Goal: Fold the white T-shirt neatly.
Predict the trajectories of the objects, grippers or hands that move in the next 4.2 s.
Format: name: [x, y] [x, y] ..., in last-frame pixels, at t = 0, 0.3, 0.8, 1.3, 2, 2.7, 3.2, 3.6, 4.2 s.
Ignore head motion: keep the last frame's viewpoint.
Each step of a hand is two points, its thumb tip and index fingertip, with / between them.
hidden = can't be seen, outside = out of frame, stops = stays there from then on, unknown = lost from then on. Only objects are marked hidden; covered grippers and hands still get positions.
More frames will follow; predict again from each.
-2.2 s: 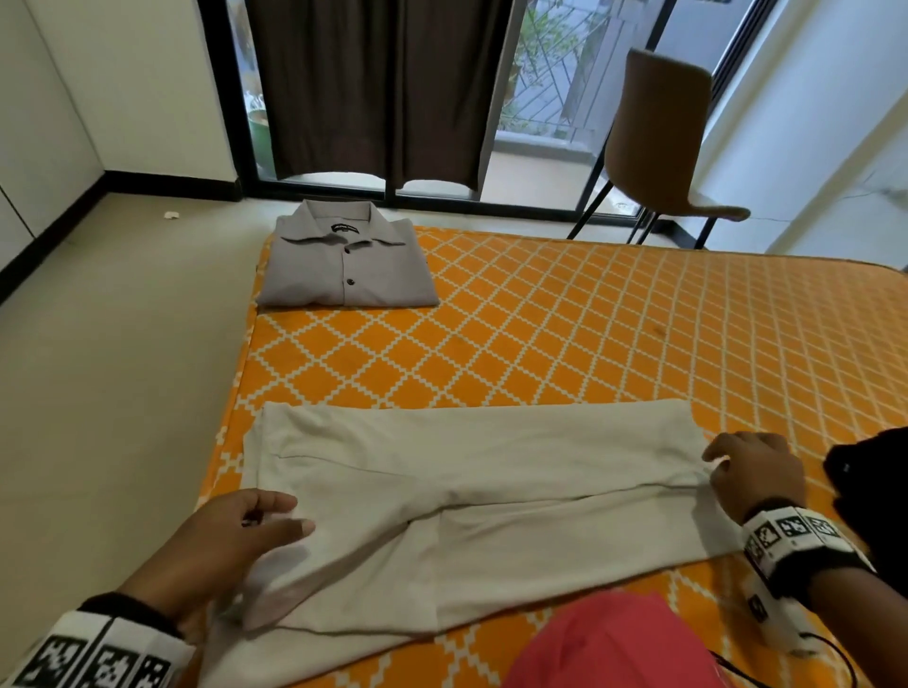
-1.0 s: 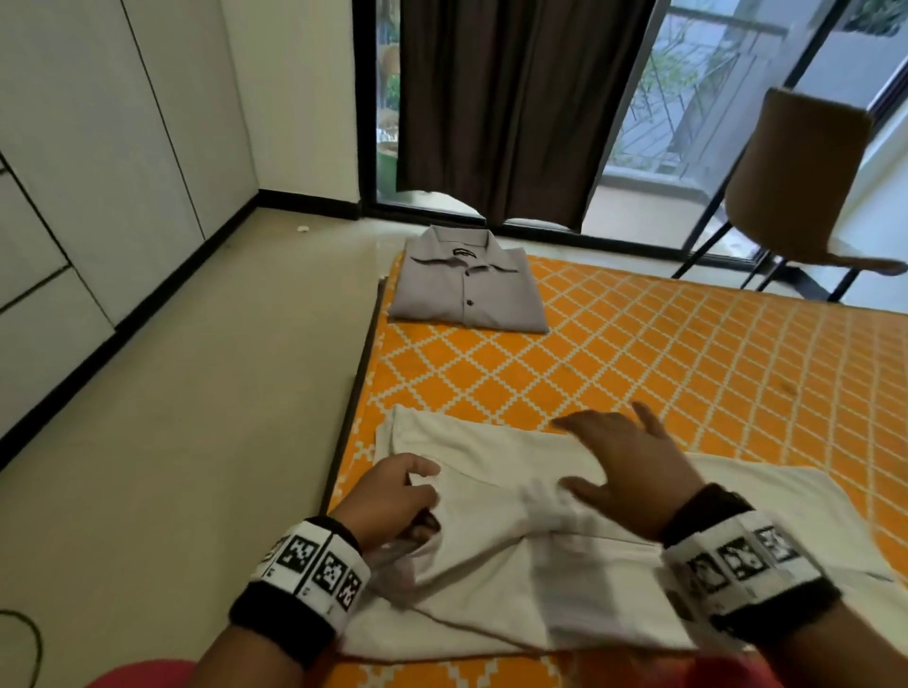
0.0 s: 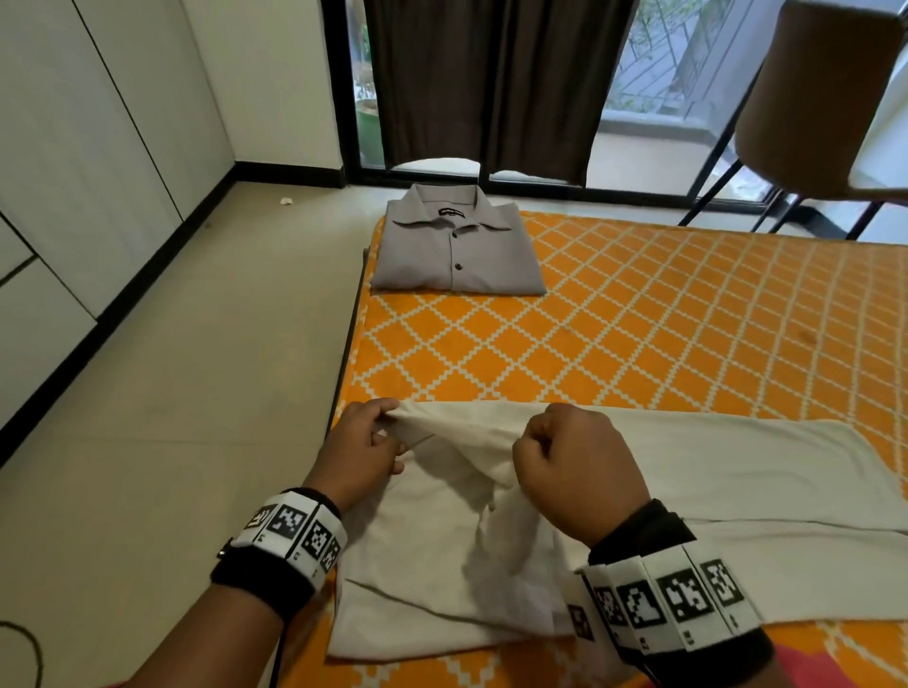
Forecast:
white T-shirt: [532, 542] [529, 534] [569, 521] [576, 524] [580, 522] [583, 448] [580, 525] stops
left hand: [389, 437]/[402, 403] [402, 428]/[398, 442] [402, 447]/[402, 436] [384, 416]/[390, 429] [382, 413]/[386, 423] [361, 405]/[379, 405] [469, 444]/[466, 467] [418, 429]/[413, 433] [423, 454]/[409, 437]
right hand: [526, 441]/[528, 473] [557, 458]/[524, 431] [633, 418]/[622, 431] [614, 420]/[625, 440] [642, 409]/[648, 394] [510, 535]/[493, 544] [542, 450]/[547, 448] [590, 442]/[576, 403] [592, 464]/[565, 392]

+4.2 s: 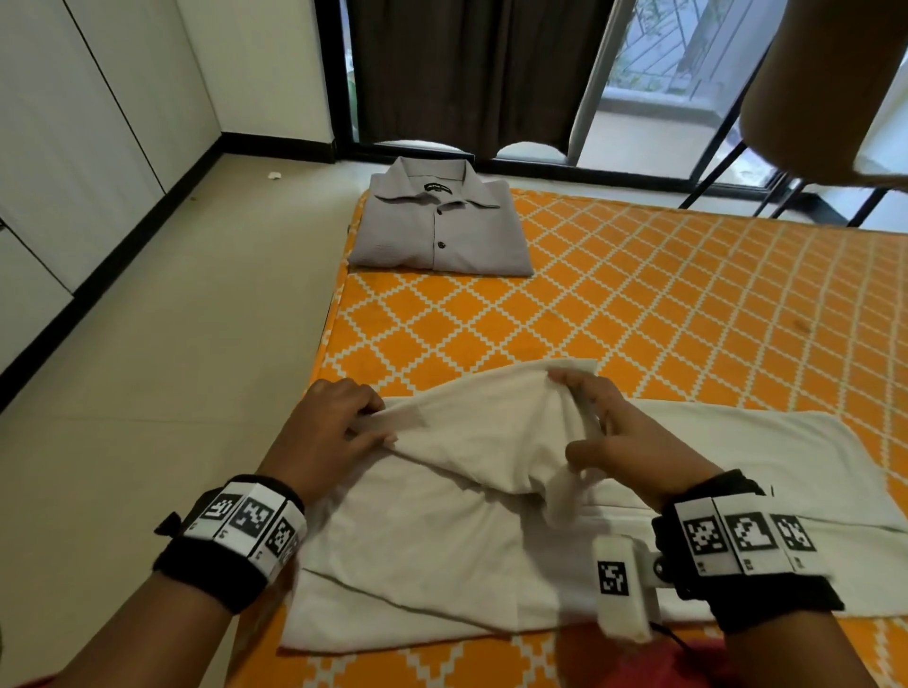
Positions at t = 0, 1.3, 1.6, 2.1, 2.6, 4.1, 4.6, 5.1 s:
white T-shirt: [553, 511] [545, 511] [554, 511] [555, 508] [556, 510] [587, 511] stops
left hand: [393, 440]/[379, 423] [350, 372]/[359, 377] [347, 385]/[353, 390] [356, 374]/[352, 359] [352, 378]/[349, 371] [545, 480]/[532, 440] [541, 479]/[529, 433] [539, 479]/[529, 431]
right hand: [565, 455]/[543, 379] [580, 464]/[570, 406] [584, 459]/[579, 402] [593, 474]/[587, 421] [587, 468]/[586, 386] [659, 480]/[654, 425] [678, 556]/[660, 481] [862, 520]/[840, 458]

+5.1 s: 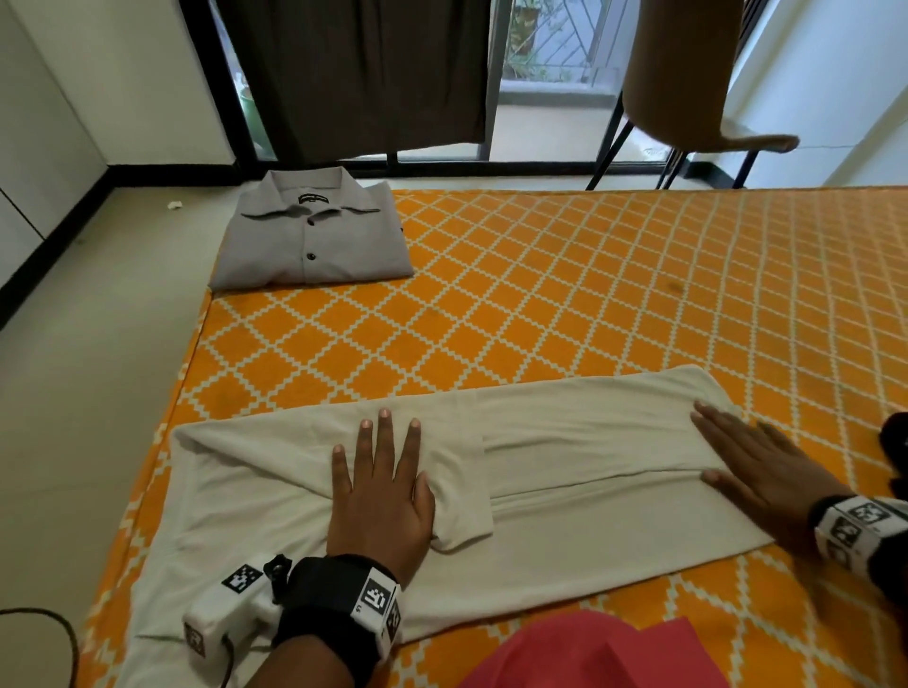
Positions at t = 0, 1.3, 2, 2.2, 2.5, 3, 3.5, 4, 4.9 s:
white T-shirt: [457, 511] [457, 511] [457, 511] [457, 511] [457, 511] [457, 511] [457, 511] [449, 501] [387, 514]
left hand: [418, 481]/[410, 433] [415, 486]/[408, 434] [417, 486]/[410, 436] [417, 486]/[409, 433] [417, 485]/[410, 433] [417, 484]/[409, 434] [418, 484]/[410, 437] [598, 589]/[555, 474] [529, 455]/[535, 474]
right hand: [718, 464]/[702, 407] [512, 519]/[494, 443] [554, 480]/[549, 415] [494, 564]/[456, 481] [578, 505]/[553, 431] [607, 534]/[583, 466] [719, 506]/[716, 433] [723, 457]/[747, 474] [526, 481]/[503, 455]

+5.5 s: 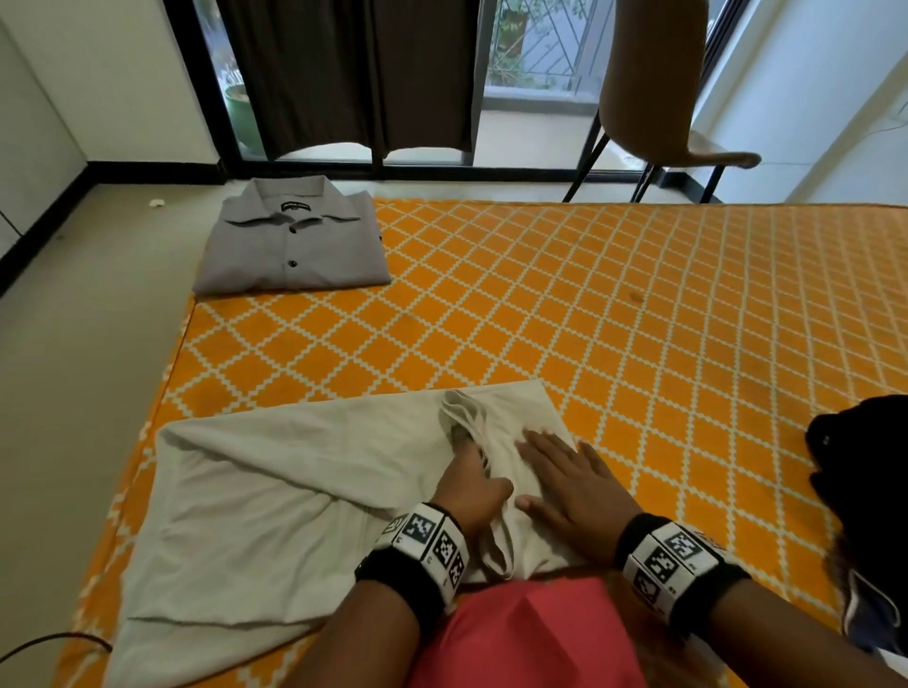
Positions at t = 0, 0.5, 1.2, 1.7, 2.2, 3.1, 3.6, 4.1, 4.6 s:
left hand: [513, 485]/[491, 435] [500, 508]/[455, 437] [524, 535]/[484, 456] [523, 540]/[486, 480] [512, 555]/[490, 475] [510, 558]/[447, 438] [510, 562]/[478, 451] [507, 566]/[475, 449] [501, 574]/[475, 450]
right hand: [521, 497]/[518, 439] [530, 523]/[554, 439] [543, 403]/[524, 389] [504, 481]/[483, 436] [491, 425]/[484, 361] [509, 497]/[473, 452] [506, 529]/[474, 452] [520, 490]/[499, 423] [612, 495]/[608, 424]

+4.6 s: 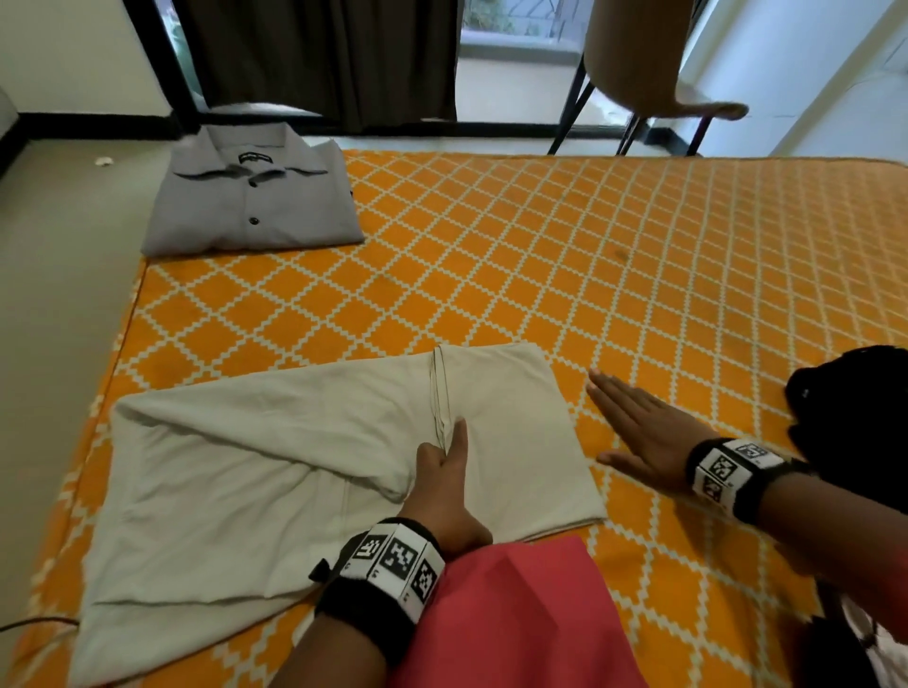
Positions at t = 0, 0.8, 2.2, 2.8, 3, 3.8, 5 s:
white T-shirt: [338, 479] [354, 472] [176, 503] [155, 514] stops
left hand: [485, 536]/[457, 415] [132, 559]/[99, 473] [100, 551]/[119, 486] [167, 558]/[149, 471] [151, 550]/[127, 483] [325, 639]/[321, 523] [340, 609]/[363, 564]
right hand: [596, 455]/[592, 385] [545, 428]/[517, 388] [196, 513]/[217, 458] [117, 580]/[178, 466] [162, 541]/[261, 424] [271, 526]/[228, 447] [202, 531]/[129, 522]

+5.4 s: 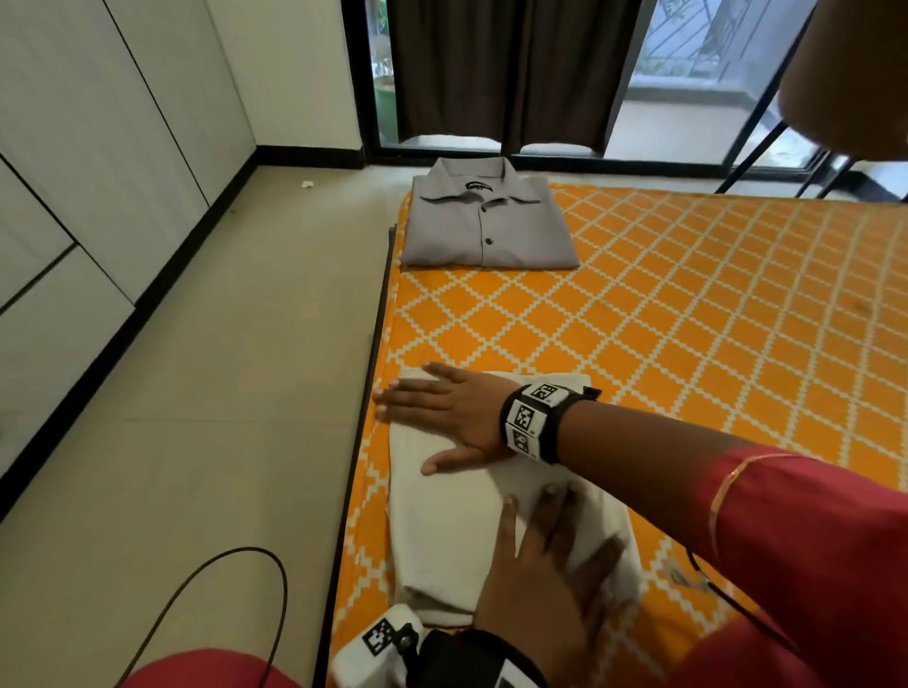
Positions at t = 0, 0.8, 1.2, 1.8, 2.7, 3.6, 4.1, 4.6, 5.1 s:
white T-shirt: [490, 489] [490, 489] [512, 493] [524, 527] [452, 491] [500, 517] [507, 489] [485, 457] [468, 473]
left hand: [607, 579]/[608, 521] [548, 566]/[457, 456] [588, 616]/[511, 480] [448, 492]/[473, 478] [393, 509]/[330, 461] [503, 611]/[503, 566] [380, 466]/[386, 457] [401, 525]/[398, 472] [485, 579]/[460, 578]
right hand: [422, 458]/[385, 398] [539, 390]/[558, 332] [567, 447]/[613, 448] [596, 419]/[586, 385] [549, 464]/[562, 435] [624, 441]/[663, 417] [566, 510]/[600, 446] [570, 464]/[628, 428] [601, 444]/[635, 421]

